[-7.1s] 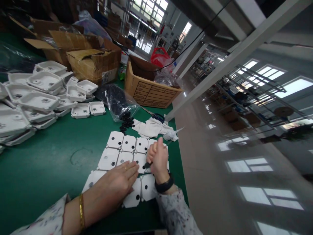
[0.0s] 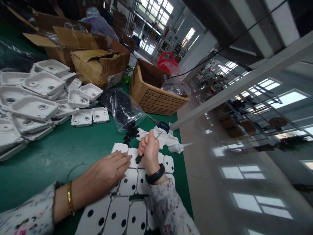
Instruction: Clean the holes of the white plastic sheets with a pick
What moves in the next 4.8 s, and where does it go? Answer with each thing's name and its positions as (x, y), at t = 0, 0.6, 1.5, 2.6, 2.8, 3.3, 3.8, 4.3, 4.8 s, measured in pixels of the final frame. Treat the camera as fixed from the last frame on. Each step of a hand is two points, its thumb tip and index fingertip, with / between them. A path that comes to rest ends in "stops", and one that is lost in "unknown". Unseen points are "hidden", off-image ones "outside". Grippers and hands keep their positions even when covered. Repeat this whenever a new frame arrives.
metal pick with dark handle: (145, 161) (146, 159) (130, 150) (146, 130) (148, 134) (146, 135) stops
left hand: (124, 172)/(133, 166) (123, 171)/(125, 168) (116, 162)/(124, 148) (115, 162)/(124, 146) (115, 160)/(125, 148) (126, 173)/(130, 164) (124, 203)/(134, 188) (134, 223)/(141, 195) (135, 213)/(143, 189)

